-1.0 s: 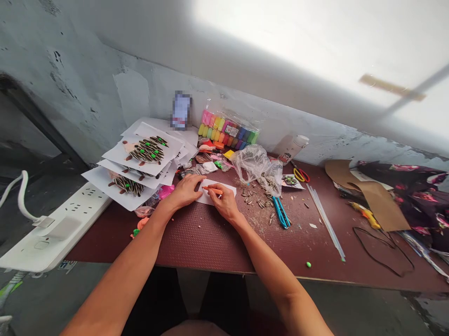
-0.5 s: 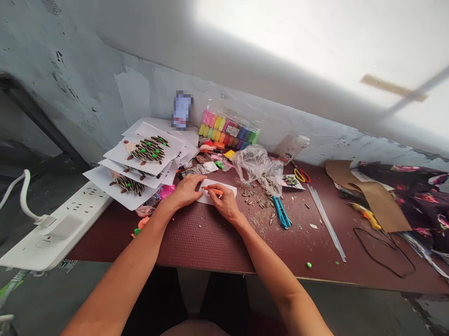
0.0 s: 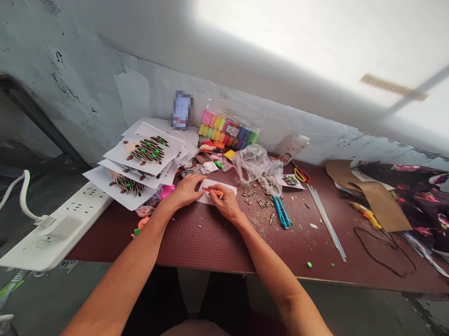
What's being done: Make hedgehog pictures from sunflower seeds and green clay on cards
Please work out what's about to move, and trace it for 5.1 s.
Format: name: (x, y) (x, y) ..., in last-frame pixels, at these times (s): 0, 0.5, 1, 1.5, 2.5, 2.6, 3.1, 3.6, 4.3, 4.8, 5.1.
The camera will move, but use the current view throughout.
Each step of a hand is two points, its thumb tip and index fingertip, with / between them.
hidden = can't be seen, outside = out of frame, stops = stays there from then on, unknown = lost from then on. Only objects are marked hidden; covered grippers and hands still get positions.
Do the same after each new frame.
orange marker pen: (213, 190) (213, 192) (216, 194) (221, 197) (240, 197) (240, 197) (240, 196) (241, 197) (241, 197) stops
right hand: (210, 191)/(205, 190) (211, 192)/(206, 191) (214, 194)/(209, 193) (220, 197)/(215, 199) (238, 196)/(232, 201) (239, 196)/(232, 200) (239, 196)/(234, 199) (240, 196)/(235, 201) stops

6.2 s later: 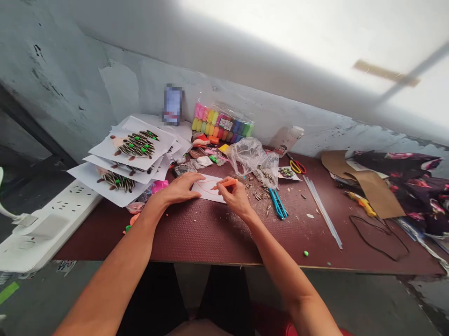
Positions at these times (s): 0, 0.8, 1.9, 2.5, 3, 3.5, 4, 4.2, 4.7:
orange marker pen: (224, 185) (210, 184) (211, 188) (215, 191) (219, 190) (222, 184) (217, 184) stops
right hand: (217, 184)/(214, 190) (206, 183)/(205, 186) (210, 186)/(209, 190) (214, 190)/(213, 195) (218, 188)/(216, 192) (219, 182)/(217, 186) (213, 182)/(212, 185) stops

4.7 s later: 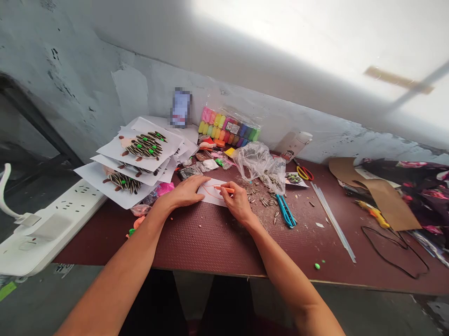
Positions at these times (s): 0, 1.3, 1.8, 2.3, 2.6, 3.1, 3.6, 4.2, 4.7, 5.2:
orange marker pen: (224, 189) (228, 190) (218, 188) (213, 186) (212, 186) (214, 187) (217, 186) (214, 186) (228, 184) (232, 182)
left hand: (200, 195)/(211, 180) (200, 195)/(209, 179) (201, 194)/(207, 176) (200, 194)/(208, 176) (201, 193)/(209, 177) (200, 194)/(208, 176) (200, 194)/(209, 176) (200, 193)/(208, 176) (197, 191)/(207, 176) (191, 177)/(203, 173)
right hand: (221, 187)/(219, 191) (223, 186)/(223, 193) (214, 188)/(211, 187) (211, 186)/(206, 186) (210, 186)/(206, 186) (211, 186)/(208, 187) (214, 184)/(211, 187) (211, 185)/(208, 187) (225, 182)/(223, 183) (231, 176)/(233, 186)

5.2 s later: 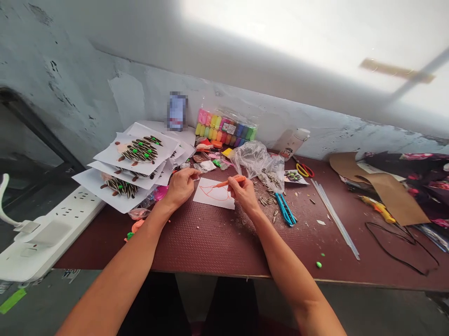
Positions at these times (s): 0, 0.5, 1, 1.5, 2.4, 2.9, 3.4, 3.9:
orange marker pen: (229, 182) (232, 182) (237, 184) (241, 185) (230, 194) (227, 198) stops
left hand: (189, 179)/(201, 174) (198, 182)/(206, 180) (203, 183)/(205, 184) (203, 183)/(205, 184) (205, 183)/(207, 184) (205, 183)/(207, 183) (205, 183)/(207, 184) (202, 194)/(207, 185)
right hand: (227, 176)/(230, 186) (233, 174)/(226, 181) (229, 185)/(230, 187) (235, 180)/(233, 184) (223, 193)/(221, 197) (222, 196)/(218, 203) stops

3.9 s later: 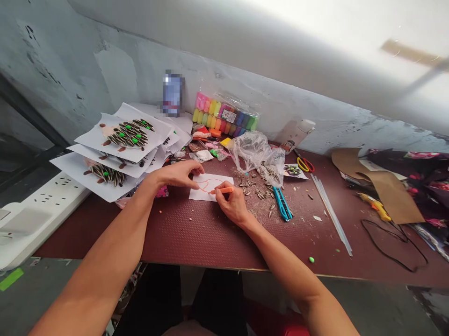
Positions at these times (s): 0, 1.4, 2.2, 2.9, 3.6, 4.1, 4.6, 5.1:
orange marker pen: (222, 190) (222, 192) (222, 191) (222, 191) (223, 191) (223, 190) (230, 189) (232, 193)
right hand: (217, 190)/(213, 195) (216, 190)/(213, 197) (217, 190)/(214, 196) (217, 189)/(213, 195) (218, 189)/(214, 196) (218, 188)/(215, 194) (224, 188)/(221, 193) (228, 191)/(224, 196)

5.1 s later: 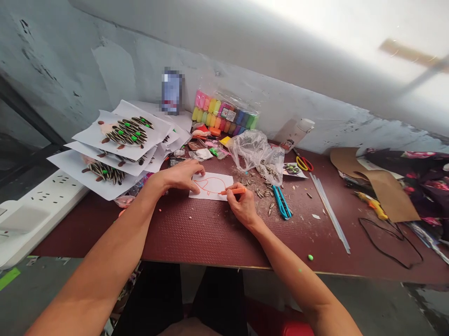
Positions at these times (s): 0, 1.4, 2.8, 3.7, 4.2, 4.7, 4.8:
right hand: (227, 190)/(223, 194) (226, 190)/(223, 196) (229, 189)/(227, 195) (228, 188)/(225, 193) (229, 189)/(226, 195) (232, 188)/(232, 195) (236, 185)/(235, 192)

